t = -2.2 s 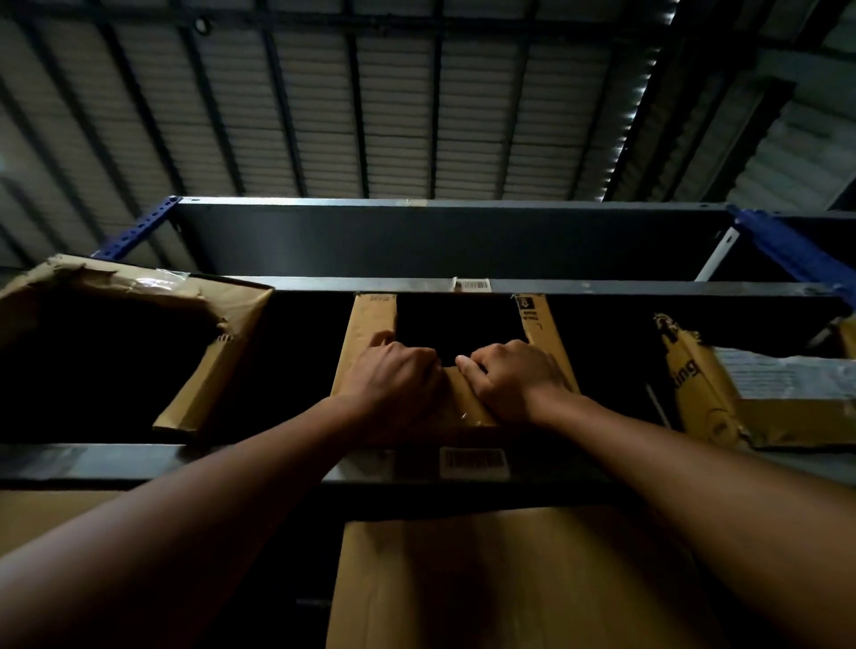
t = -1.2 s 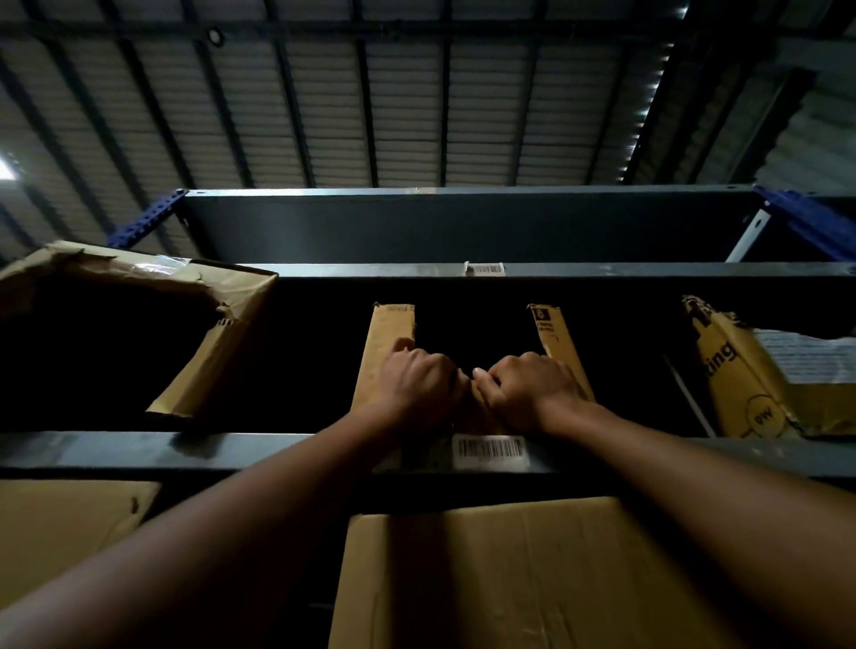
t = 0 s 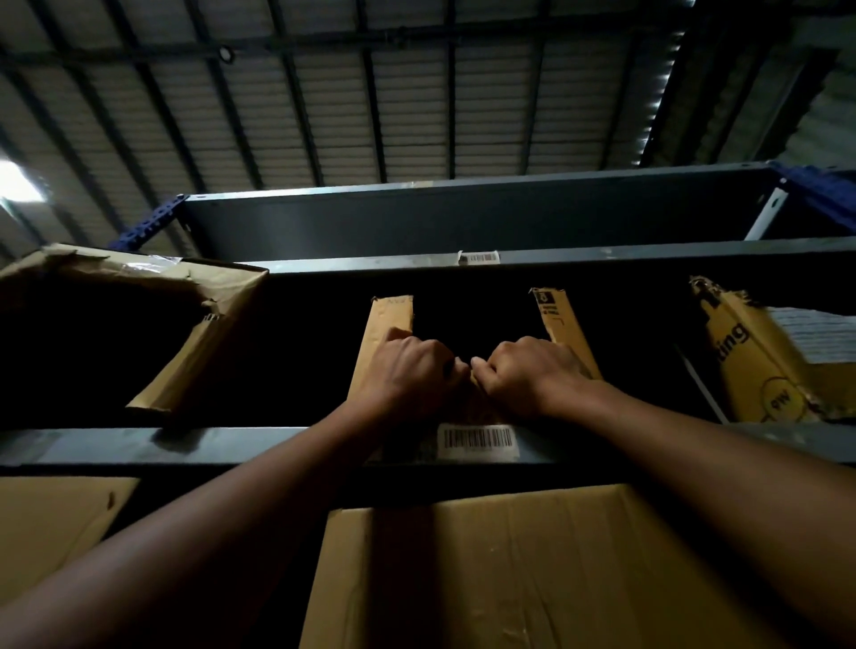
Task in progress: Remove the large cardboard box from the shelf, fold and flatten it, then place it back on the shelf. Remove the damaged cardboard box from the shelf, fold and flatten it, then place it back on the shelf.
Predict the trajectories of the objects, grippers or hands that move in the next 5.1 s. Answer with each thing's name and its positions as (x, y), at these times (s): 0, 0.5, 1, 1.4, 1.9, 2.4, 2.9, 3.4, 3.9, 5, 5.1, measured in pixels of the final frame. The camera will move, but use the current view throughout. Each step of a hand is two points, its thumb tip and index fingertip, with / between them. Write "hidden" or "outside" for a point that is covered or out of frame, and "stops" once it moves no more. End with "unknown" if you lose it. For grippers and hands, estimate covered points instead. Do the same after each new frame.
Crompton cardboard box with cut-out front: (473, 368) (474, 371) (483, 388) stops
large torn open cardboard box: (107, 332) (107, 332) (107, 332) (111, 340) (116, 333) (53, 293) outside outside outside hidden hidden
left hand: (464, 349)/(438, 373) (447, 368)/(442, 356) (187, 304)/(202, 302) outside outside outside outside outside outside unknown
right hand: (466, 350)/(499, 384) (475, 351)/(498, 383) (262, 324)/(275, 318) (154, 333)/(225, 331) (193, 346)/(187, 342) (109, 285)/(114, 277) outside outside unknown

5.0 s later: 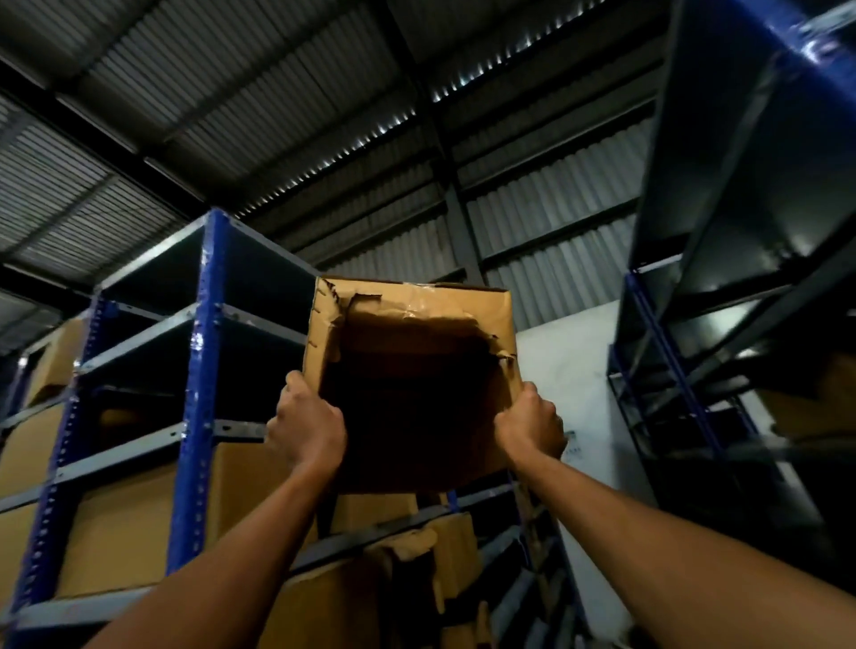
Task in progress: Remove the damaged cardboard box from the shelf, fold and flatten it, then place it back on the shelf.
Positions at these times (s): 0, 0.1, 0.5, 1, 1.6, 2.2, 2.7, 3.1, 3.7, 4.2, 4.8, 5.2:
large torn open cardboard box: (415, 385) (430, 425) outside outside outside hidden outside outside outside (486, 587) (414, 430) (392, 385)
left hand: (316, 397)/(308, 390) (336, 440)/(326, 435) outside outside outside outside outside outside outside (371, 538)/(365, 523) (304, 392)/(303, 386) (285, 351)/(281, 339)
right hand: (512, 412)/(518, 394) (533, 439)/(539, 423) outside outside outside outside outside outside outside (607, 537)/(602, 534) (515, 396)/(512, 395) (474, 361)/(472, 361)

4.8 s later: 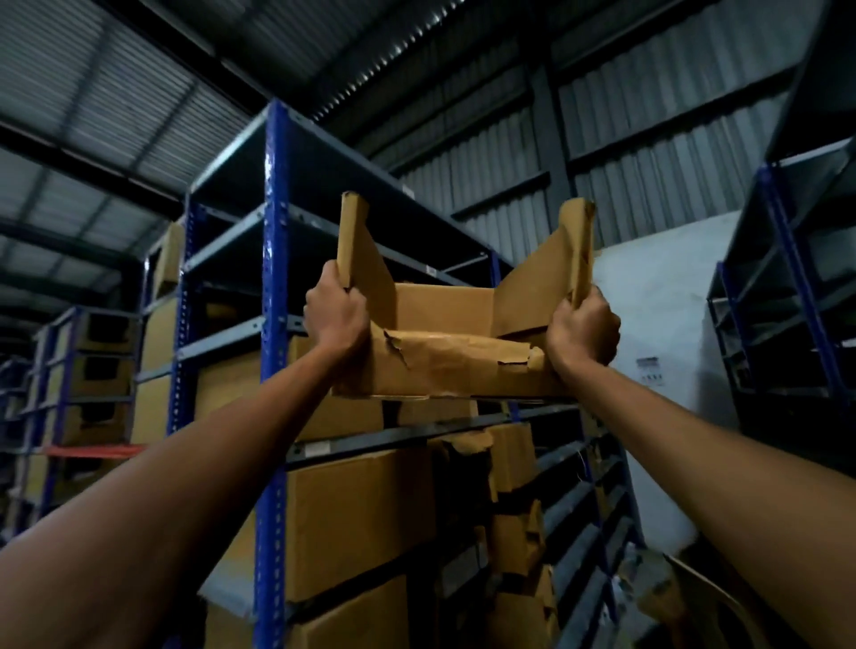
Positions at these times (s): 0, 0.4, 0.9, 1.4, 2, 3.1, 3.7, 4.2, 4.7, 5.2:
large torn open cardboard box: (457, 328) (403, 286) (382, 288) (386, 290) (344, 252) (304, 248) (262, 238) (250, 228) (260, 232) (262, 231)
left hand: (349, 285)/(348, 279) (328, 242)/(324, 229) (371, 240)/(358, 201) (465, 286)/(425, 295) (459, 246)/(444, 258) (367, 289)/(350, 286) (338, 292)/(316, 296) (331, 292)/(303, 289) (329, 290)/(303, 294) (326, 284)/(304, 282)
right hand: (577, 299)/(574, 299) (534, 261)/(532, 262) (511, 273)/(508, 274) (517, 289)/(519, 285) (503, 260)/(512, 238) (376, 283)/(377, 298) (342, 293)/(340, 303) (335, 295)/(333, 303) stops

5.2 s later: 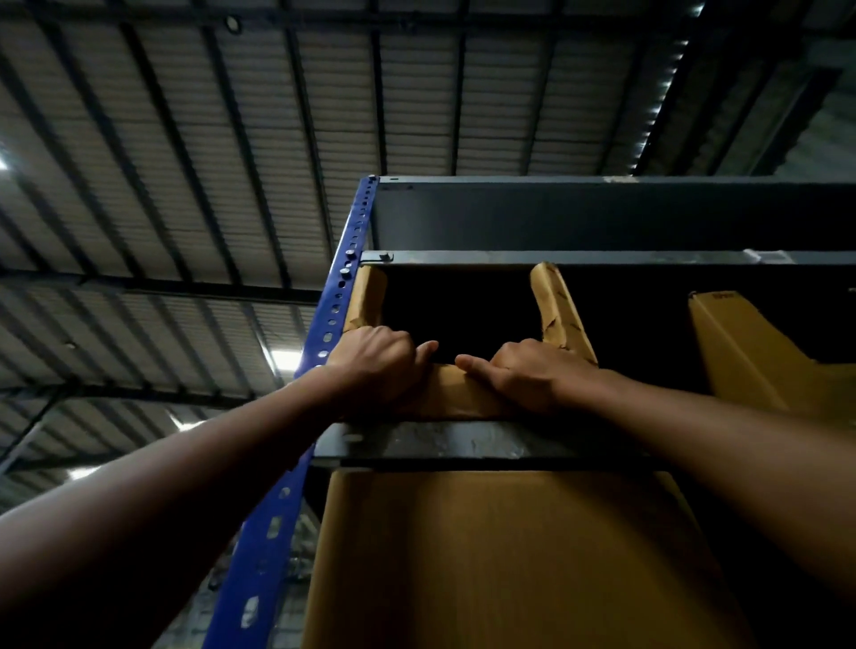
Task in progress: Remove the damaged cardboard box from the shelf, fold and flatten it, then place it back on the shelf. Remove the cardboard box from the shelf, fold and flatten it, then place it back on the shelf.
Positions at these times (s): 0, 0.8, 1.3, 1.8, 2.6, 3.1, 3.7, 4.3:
large torn open cardboard box: (461, 364) (472, 363) (454, 380) (421, 387) (421, 387) hidden hidden hidden
left hand: (437, 337)/(403, 355) (429, 370)/(404, 369) (465, 399)/(424, 337) outside/(813, 292) unknown
right hand: (454, 354)/(497, 395) (476, 375)/(491, 373) (529, 434)/(523, 350) outside unknown

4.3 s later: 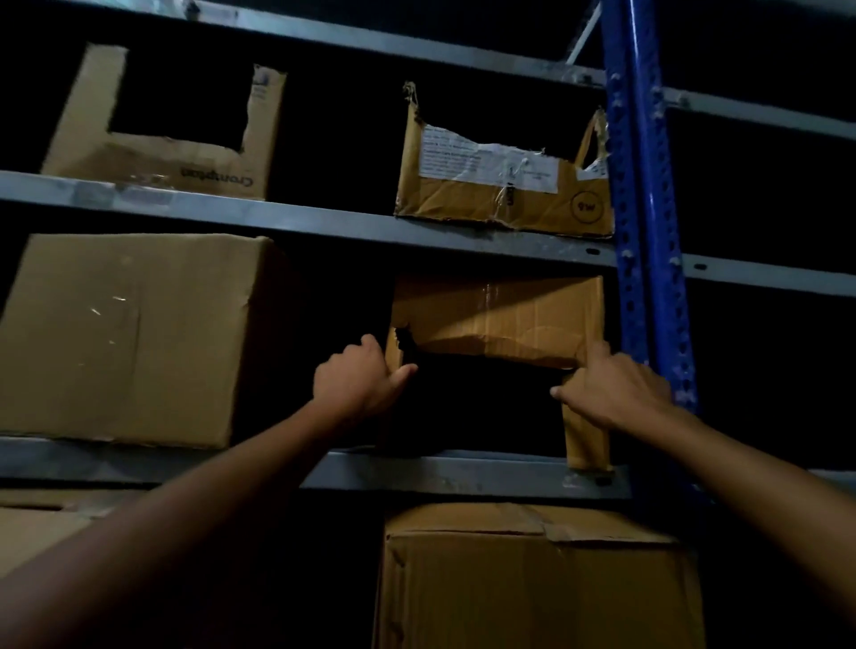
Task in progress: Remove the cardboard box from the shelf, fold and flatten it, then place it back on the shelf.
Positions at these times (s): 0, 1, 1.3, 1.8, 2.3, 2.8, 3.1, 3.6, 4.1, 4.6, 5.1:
taped cardboard box with cut-out front: (495, 368) (515, 356) (505, 350) (469, 319) (313, 229) hidden hidden hidden hidden hidden hidden
left hand: (412, 364)/(371, 352) (429, 347)/(394, 340) (402, 367)/(381, 350) (304, 353)/(301, 337) outside/(20, 269) outside unknown
right hand: (555, 386)/(594, 350) (625, 406)/(655, 378) (627, 407)/(664, 370) (616, 385)/(658, 336) (364, 202)/outside unknown

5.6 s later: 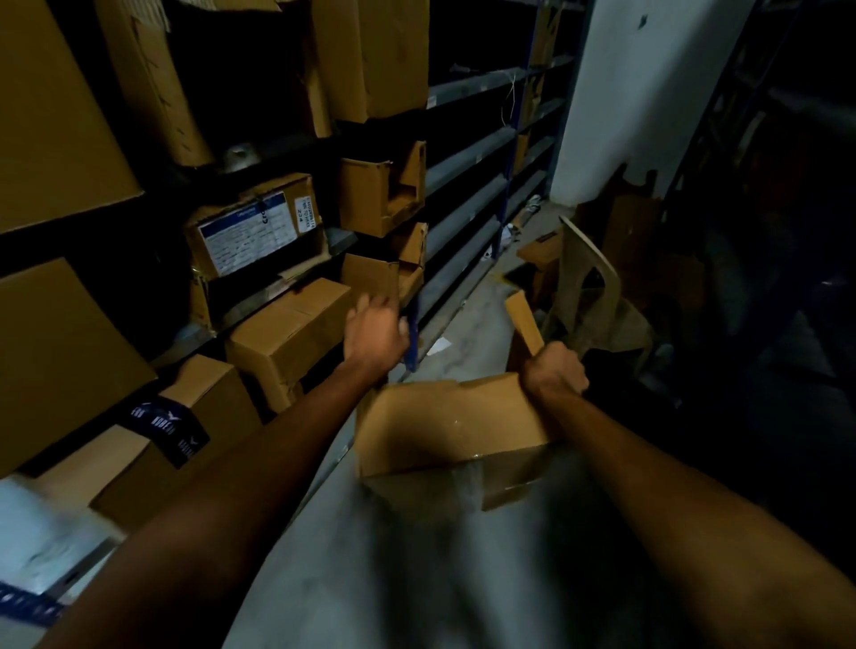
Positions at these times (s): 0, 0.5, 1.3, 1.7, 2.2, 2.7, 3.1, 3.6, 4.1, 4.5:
taped cardboard box with cut-out front: (457, 422) (484, 321) outside outside outside outside outside outside outside outside
left hand: (403, 319)/(396, 306) (420, 270)/(393, 281) outside outside outside outside outside outside outside outside
right hand: (537, 362)/(547, 360) (583, 290)/(590, 293) outside outside outside outside outside outside outside outside

